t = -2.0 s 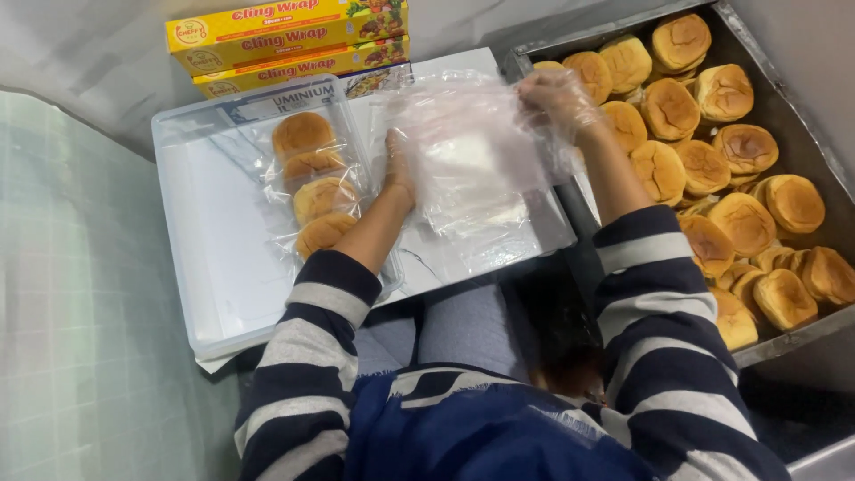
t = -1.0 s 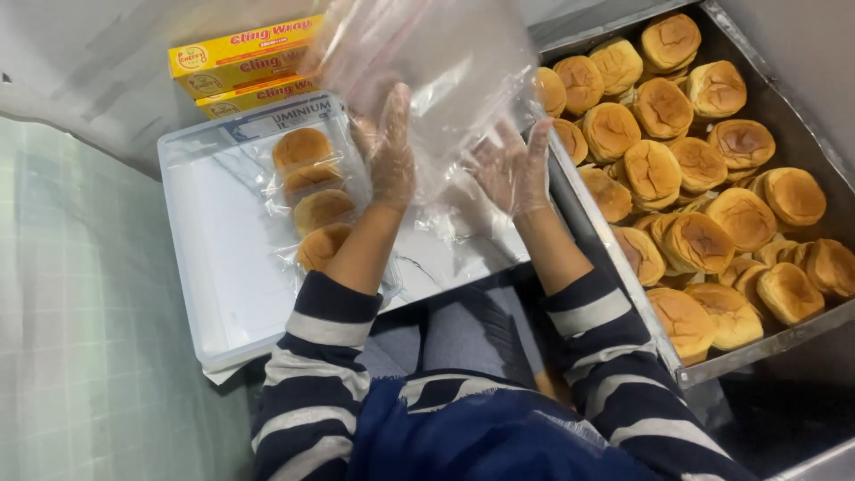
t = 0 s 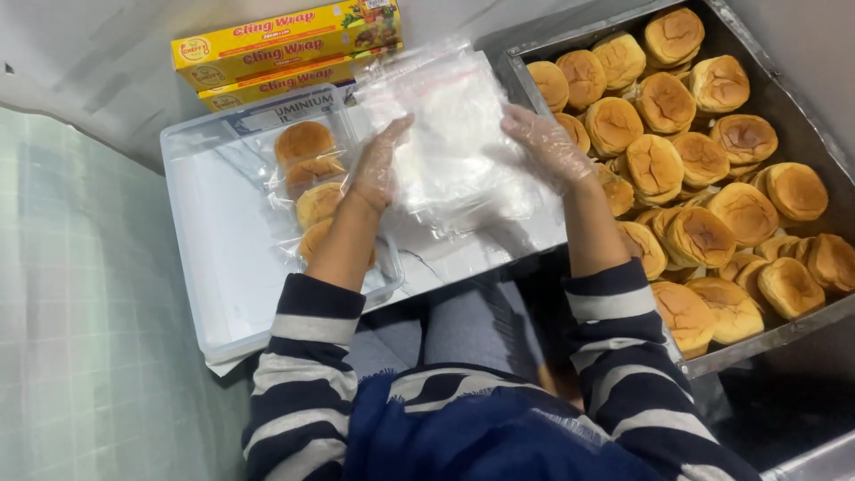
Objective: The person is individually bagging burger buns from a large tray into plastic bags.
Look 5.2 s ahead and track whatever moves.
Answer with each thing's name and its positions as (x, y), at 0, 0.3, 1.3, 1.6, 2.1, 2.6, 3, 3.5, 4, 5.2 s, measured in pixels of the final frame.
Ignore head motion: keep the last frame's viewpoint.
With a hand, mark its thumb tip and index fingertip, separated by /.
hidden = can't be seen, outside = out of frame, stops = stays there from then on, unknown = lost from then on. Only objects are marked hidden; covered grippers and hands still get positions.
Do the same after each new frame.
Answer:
stack of clear plastic bags with pink seal strips: (444, 131) (426, 100) (455, 120) (447, 109) (454, 130) (458, 169) (581, 104) (467, 148) (478, 140) (514, 89)
left hand: (404, 116)/(397, 121) (404, 101)/(401, 112) (429, 166)/(426, 149) (412, 156)/(422, 138) (380, 113)/(390, 92) (422, 165)/(423, 168) (400, 136)/(401, 144) (429, 142)/(429, 152) (458, 144)/(444, 127) (415, 84)/(419, 74)
right hand: (498, 115)/(500, 107) (525, 138)/(508, 121) (539, 151)/(501, 141) (506, 154)/(491, 148) (492, 166)/(494, 159) (479, 172)/(499, 155) (585, 139)/(602, 118) (521, 155)/(520, 139) (513, 161)/(525, 135) (536, 126)/(573, 95)

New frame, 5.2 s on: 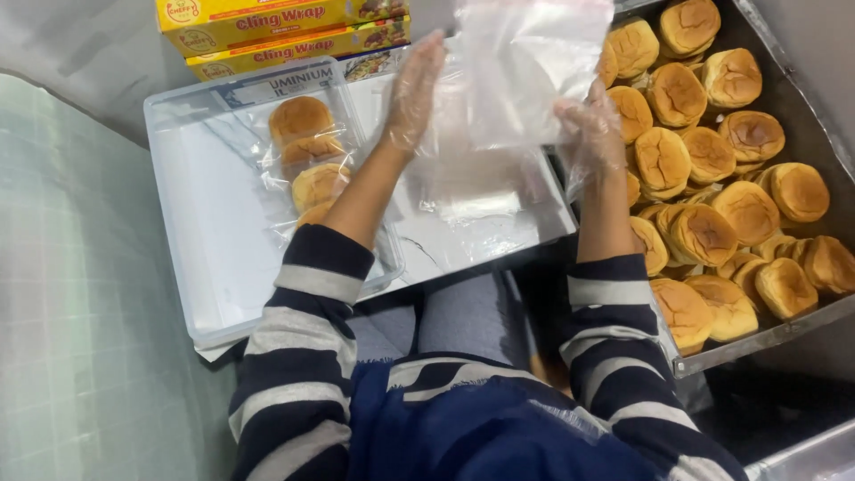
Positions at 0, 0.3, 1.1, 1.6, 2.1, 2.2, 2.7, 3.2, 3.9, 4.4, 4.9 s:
stack of clear plastic bags with pink seal strips: (530, 69) (486, 117) (487, 120) (453, 94) (444, 118) (442, 115) (520, 56) (479, 114) (462, 52) (474, 73) (470, 114)
left hand: (426, 58)/(430, 47) (402, 99)/(390, 114) (465, 124)/(448, 115) (422, 110)/(404, 86) (423, 107)/(407, 117) (424, 106)/(407, 115) (478, 43)/(447, 3) (446, 121)/(430, 128) (438, 67)/(428, 61) (440, 100)/(422, 97) (431, 122)/(433, 122)
right hand: (552, 109)/(590, 78) (534, 123)/(547, 102) (517, 146)/(533, 124) (484, 123)/(500, 95) (465, 128)/(480, 107) (466, 126)/(483, 104) (538, 70)/(540, 70) (517, 127)/(526, 112) (592, 82)/(545, 90) (511, 127)/(503, 126) (561, 79)/(532, 86)

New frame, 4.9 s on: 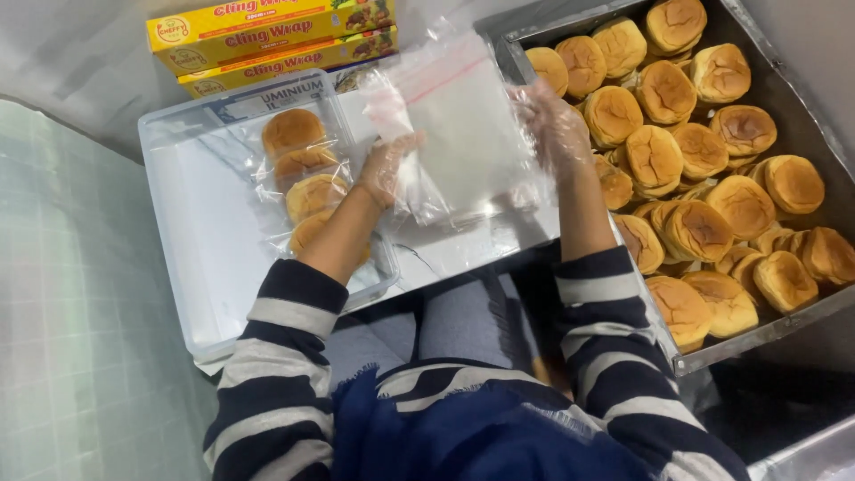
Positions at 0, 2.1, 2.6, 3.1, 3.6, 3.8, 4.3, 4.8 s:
stack of clear plastic bags with pink seal strips: (454, 127) (481, 94) (475, 102) (483, 73) (448, 102) (446, 102) (449, 102) (465, 69)
left hand: (416, 136)/(419, 135) (446, 115)/(423, 96) (444, 141)/(442, 125) (417, 48)/(430, 35) (385, 95)/(399, 107) (400, 102)/(395, 111) (432, 92)/(423, 101) (437, 113)/(402, 93)
right hand: (539, 90)/(512, 98) (499, 145)/(505, 136) (511, 140)/(505, 129) (539, 97)/(578, 59) (484, 125)/(491, 122) (478, 131)/(490, 114) (481, 134)/(495, 111) (489, 122)/(484, 110)

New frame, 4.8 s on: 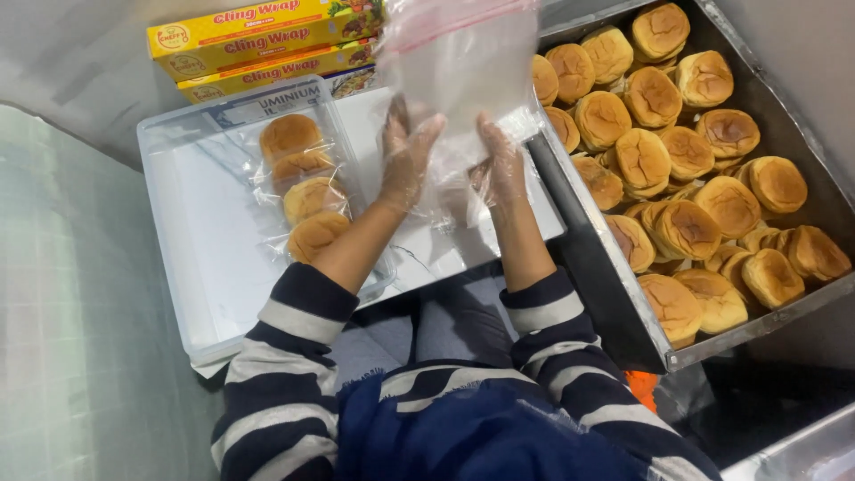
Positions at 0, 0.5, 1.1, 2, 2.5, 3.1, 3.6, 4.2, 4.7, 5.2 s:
stack of clear plastic bags with pink seal strips: (461, 73) (451, 80) (484, 59) (454, 124) (455, 61) (431, 117) (439, 114) (448, 94) (456, 81) (453, 130)
left hand: (434, 116)/(399, 97) (407, 79)/(409, 74) (397, 122)/(395, 132) (406, 109)/(407, 124) (414, 80)/(405, 43) (407, 133)/(395, 140) (420, 120)/(413, 122) (409, 136)/(408, 110) (411, 87)/(407, 72) (398, 129)/(397, 130)
right hand: (484, 124)/(479, 114) (486, 106)/(504, 84) (505, 94)/(511, 95) (472, 149)/(499, 157) (499, 108)/(496, 110) (468, 124)/(478, 108) (475, 116)/(479, 99) (479, 129)/(478, 132) (509, 106)/(514, 103) (471, 163)/(493, 142)

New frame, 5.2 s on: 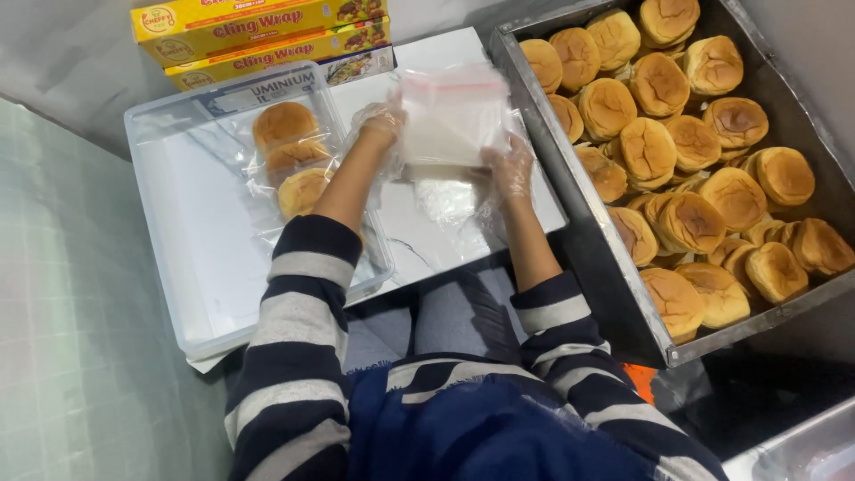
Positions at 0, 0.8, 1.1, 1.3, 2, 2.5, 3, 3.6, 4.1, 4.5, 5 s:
stack of clear plastic bags with pink seal strips: (452, 120) (489, 100) (460, 133) (458, 133) (468, 134) (470, 117) (470, 77) (475, 117) (439, 119) (438, 141) (412, 94)
left hand: (396, 120)/(395, 121) (405, 148)/(402, 142) (406, 165)/(403, 164) (407, 151)/(397, 148) (435, 119)/(426, 128) (446, 105)/(421, 103) (421, 117)/(414, 89) (472, 144)/(442, 78) (398, 117)/(395, 124) (402, 128)/(404, 135) (377, 88)/(362, 93)
right hand: (471, 155)/(493, 133) (520, 142)/(542, 135) (478, 159)/(507, 144) (489, 160)/(509, 138) (506, 163)/(511, 132) (514, 150)/(528, 127) (539, 131)/(525, 126) (514, 110)/(510, 109) (555, 138)/(537, 130) (505, 119)/(505, 126) (514, 163)/(524, 158)

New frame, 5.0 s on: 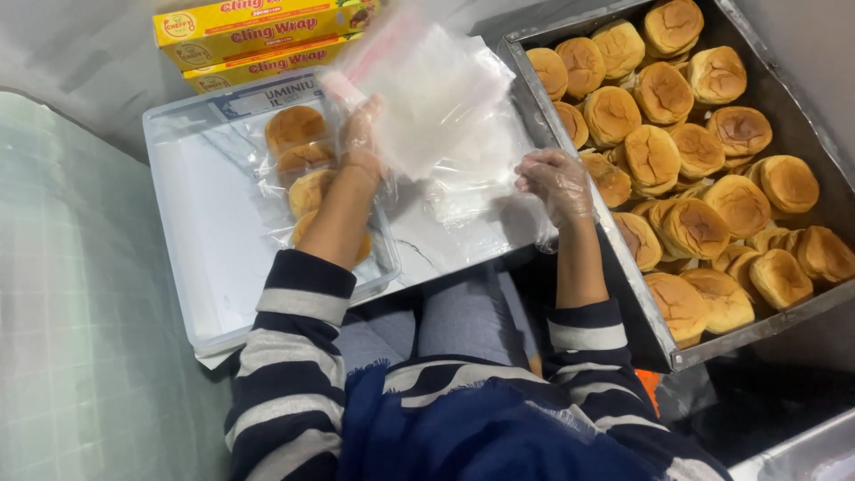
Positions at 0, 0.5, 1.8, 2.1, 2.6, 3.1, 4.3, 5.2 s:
stack of clear plastic bags with pink seal strips: (421, 96) (417, 67) (469, 110) (450, 71) (448, 93) (447, 89) (465, 84) (453, 145)
left hand: (388, 90)/(372, 95) (372, 68)/(377, 77) (366, 95)/(410, 116) (406, 142)/(473, 153) (404, 100)/(387, 98) (419, 148)/(439, 126) (427, 119)/(421, 109) (408, 125)/(417, 136)
right hand: (520, 164)/(530, 159) (492, 162)/(499, 152) (518, 116)/(539, 82) (516, 85)/(533, 48) (542, 105)/(528, 94) (521, 126)/(509, 124) (504, 142)/(506, 134) (497, 120)/(512, 114)

